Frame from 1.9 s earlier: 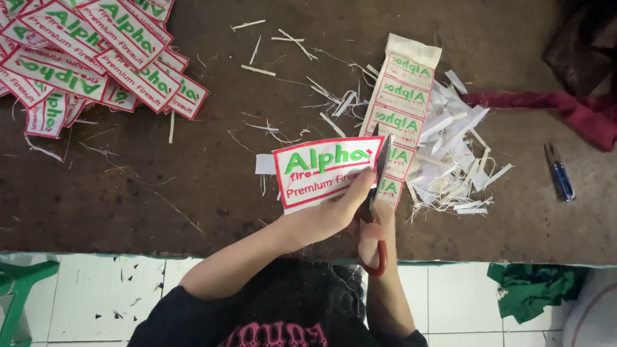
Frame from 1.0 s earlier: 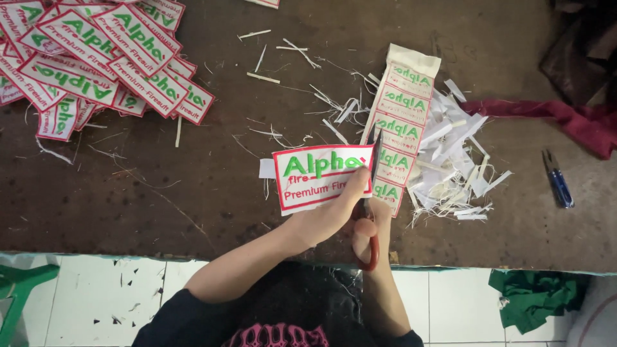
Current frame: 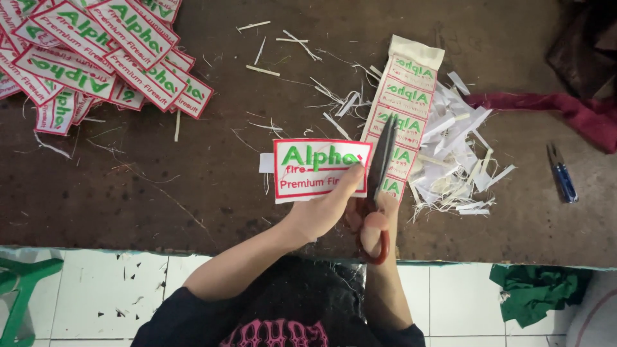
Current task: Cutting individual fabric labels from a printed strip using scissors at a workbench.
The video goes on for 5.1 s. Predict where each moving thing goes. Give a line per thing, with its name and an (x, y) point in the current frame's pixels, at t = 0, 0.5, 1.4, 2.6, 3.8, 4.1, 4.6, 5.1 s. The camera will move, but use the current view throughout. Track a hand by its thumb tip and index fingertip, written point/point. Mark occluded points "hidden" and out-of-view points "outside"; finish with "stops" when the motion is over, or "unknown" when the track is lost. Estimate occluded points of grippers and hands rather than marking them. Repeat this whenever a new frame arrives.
red-handled scissors: (374, 193) (425, 177) (363, 199) (374, 208) stops
Alpha fabric label: (321, 171) (367, 192) (341, 109) (341, 125) (346, 133) (341, 138) (346, 150) (353, 170)
left hand: (370, 178)/(355, 180) (375, 233)/(384, 144) (333, 125)/(353, 128) (362, 155)/(357, 160) (368, 169)/(357, 177) (361, 159)/(357, 153) (363, 160)/(358, 162) (365, 179)/(361, 180)
right hand: (386, 203)/(351, 226) (375, 194)/(379, 196) (375, 228)/(334, 211) (382, 243)/(351, 221) (374, 234)/(354, 225) (366, 235)/(356, 227) (380, 233)/(349, 216) (369, 222)/(354, 221)

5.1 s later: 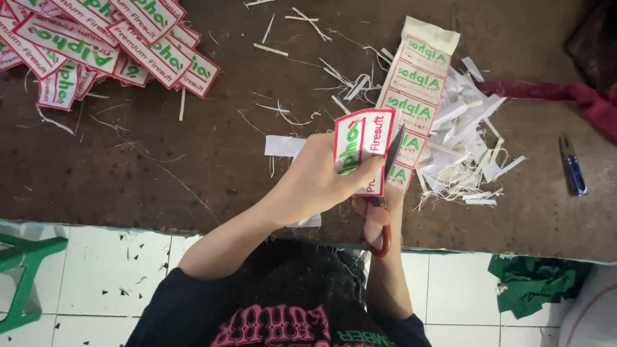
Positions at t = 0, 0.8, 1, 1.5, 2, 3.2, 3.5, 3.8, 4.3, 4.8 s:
red-handled scissors: (382, 189) (383, 185) (382, 185) (384, 188) (392, 181) (483, 261) (454, 263) (426, 255) (463, 263) (405, 216)
Alpha fabric label: (362, 152) (361, 167) (360, 167) (360, 180) (302, 134) (189, 37) stops
strip of Alpha labels: (415, 105) (415, 105) (415, 105) (415, 105) (415, 105) (409, 110) (409, 104) (411, 104) (450, 71) (423, 103)
left hand: (377, 160)/(372, 162) (381, 151)/(378, 150) (381, 150)/(376, 148) (376, 165)/(377, 161) (324, 116)/(324, 107) (375, 187)/(388, 170) (400, 179)/(399, 166) (383, 193)/(404, 163) (409, 87)/(417, 70) (384, 126)/(399, 114)
right hand: (377, 206)/(361, 206) (382, 220)/(359, 183) (386, 217)/(351, 197) (382, 203)/(362, 185) (412, 211)/(363, 216) (494, 315)/(446, 296) (453, 283)/(427, 294) (425, 255)/(415, 278) (476, 294)/(441, 245) (423, 244)/(380, 232)

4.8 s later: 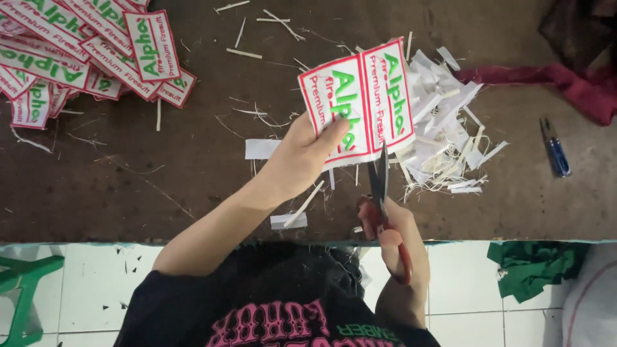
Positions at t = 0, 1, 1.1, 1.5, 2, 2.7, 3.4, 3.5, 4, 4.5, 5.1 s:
red-handled scissors: (382, 210) (376, 199) (376, 199) (374, 197) (370, 192) (367, 191) (363, 189) (363, 186) (363, 187) (362, 184) (364, 180)
strip of Alpha labels: (386, 96) (389, 100) (389, 100) (389, 99) (388, 104) (389, 109) (384, 115) (385, 112) (381, 115) stops
left hand: (348, 122)/(366, 108) (347, 118)/(370, 111) (348, 118)/(369, 112) (346, 120)/(365, 117) (345, 128)/(365, 124) (344, 134)/(363, 128) (343, 131)/(362, 131) (341, 133)/(361, 132) (340, 133)/(359, 131) (366, 130)/(363, 124) (366, 133)/(356, 129)
right hand: (396, 236)/(361, 227) (386, 228)/(358, 220) (386, 227)/(358, 221) (389, 227)/(354, 220) (380, 226)/(348, 213) (386, 222)/(345, 211) (357, 215)/(338, 193) (363, 217)/(339, 194) (374, 214)/(339, 198) (364, 214)/(341, 208) (373, 208)/(340, 208)

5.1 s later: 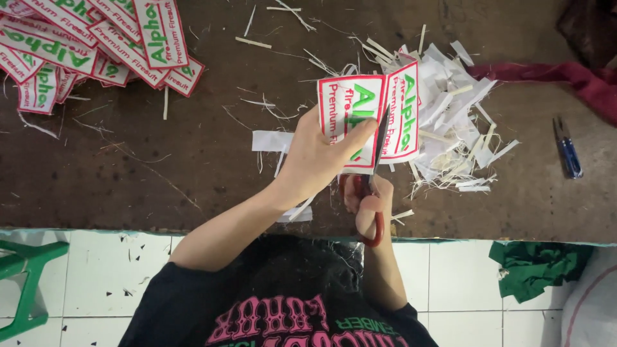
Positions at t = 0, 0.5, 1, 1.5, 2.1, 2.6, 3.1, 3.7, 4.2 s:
red-handled scissors: (373, 174) (376, 169) (373, 173) (374, 172) (376, 171) (369, 162) (367, 168) (399, 181) (419, 184)
strip of Alpha labels: (399, 112) (400, 115) (396, 118) (402, 118) (403, 121) (371, 100) stops
Alpha fabric label: hidden hidden hidden hidden (351, 156) (341, 149) (308, 133) (339, 158) (333, 161)
left hand: (381, 127)/(369, 122) (377, 136)/(371, 134) (375, 123)/(360, 127) (374, 127)/(362, 131) (373, 138)/(361, 141) (362, 132)/(352, 135) (330, 119)/(325, 102) (324, 138)/(339, 122) (346, 159)/(360, 159)
right hand: (383, 203)/(347, 203) (374, 200)/(353, 201) (384, 209)/(346, 195) (385, 209)/(351, 197) (384, 199)/(354, 191) (378, 186)/(361, 143) (412, 182)/(323, 198) (357, 186)/(352, 162) (409, 205)/(355, 206)

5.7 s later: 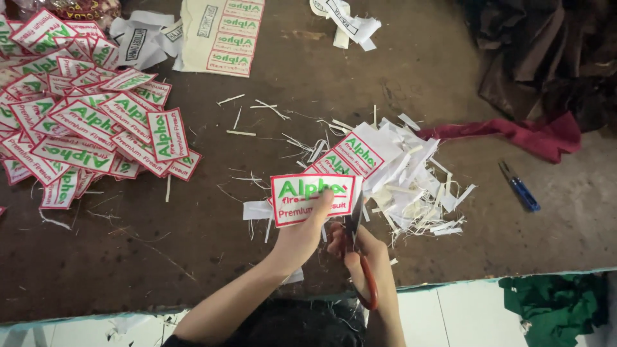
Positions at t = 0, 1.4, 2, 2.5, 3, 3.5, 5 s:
red-handled scissors: (353, 241) (355, 239) (355, 238) (355, 238) (354, 236) (355, 233) (371, 223)
left hand: (333, 195)/(336, 200) (343, 195)/(327, 211) (345, 201)/(339, 209) (345, 202)/(335, 213) (346, 205)/(337, 208) (353, 213)/(344, 209) (341, 208)/(344, 200)
right hand: (352, 252)/(332, 239) (367, 261)/(333, 251) (365, 262)/(341, 254) (367, 268)/(335, 253) (363, 265)/(340, 262) (368, 261)/(338, 263) (385, 236)/(340, 232)

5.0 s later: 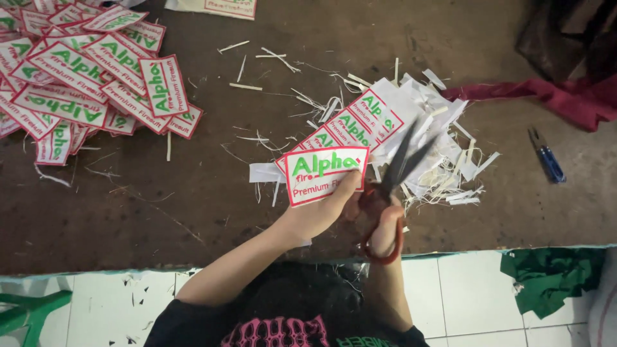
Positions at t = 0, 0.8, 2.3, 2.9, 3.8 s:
red-handled scissors: (388, 191) (416, 202) (406, 202) (415, 205) (400, 200)
Alpha fabric label: (326, 174) (359, 191) (347, 193) (348, 186) hidden
left hand: (357, 174)/(359, 165) (333, 207)/(360, 163) (357, 178)/(365, 174) (350, 167)/(358, 164) (348, 161)/(353, 167)
right hand: (403, 206)/(352, 199) (382, 201)/(381, 206) (383, 242)/(420, 211) (402, 234)/(407, 210) (375, 237)/(412, 209)

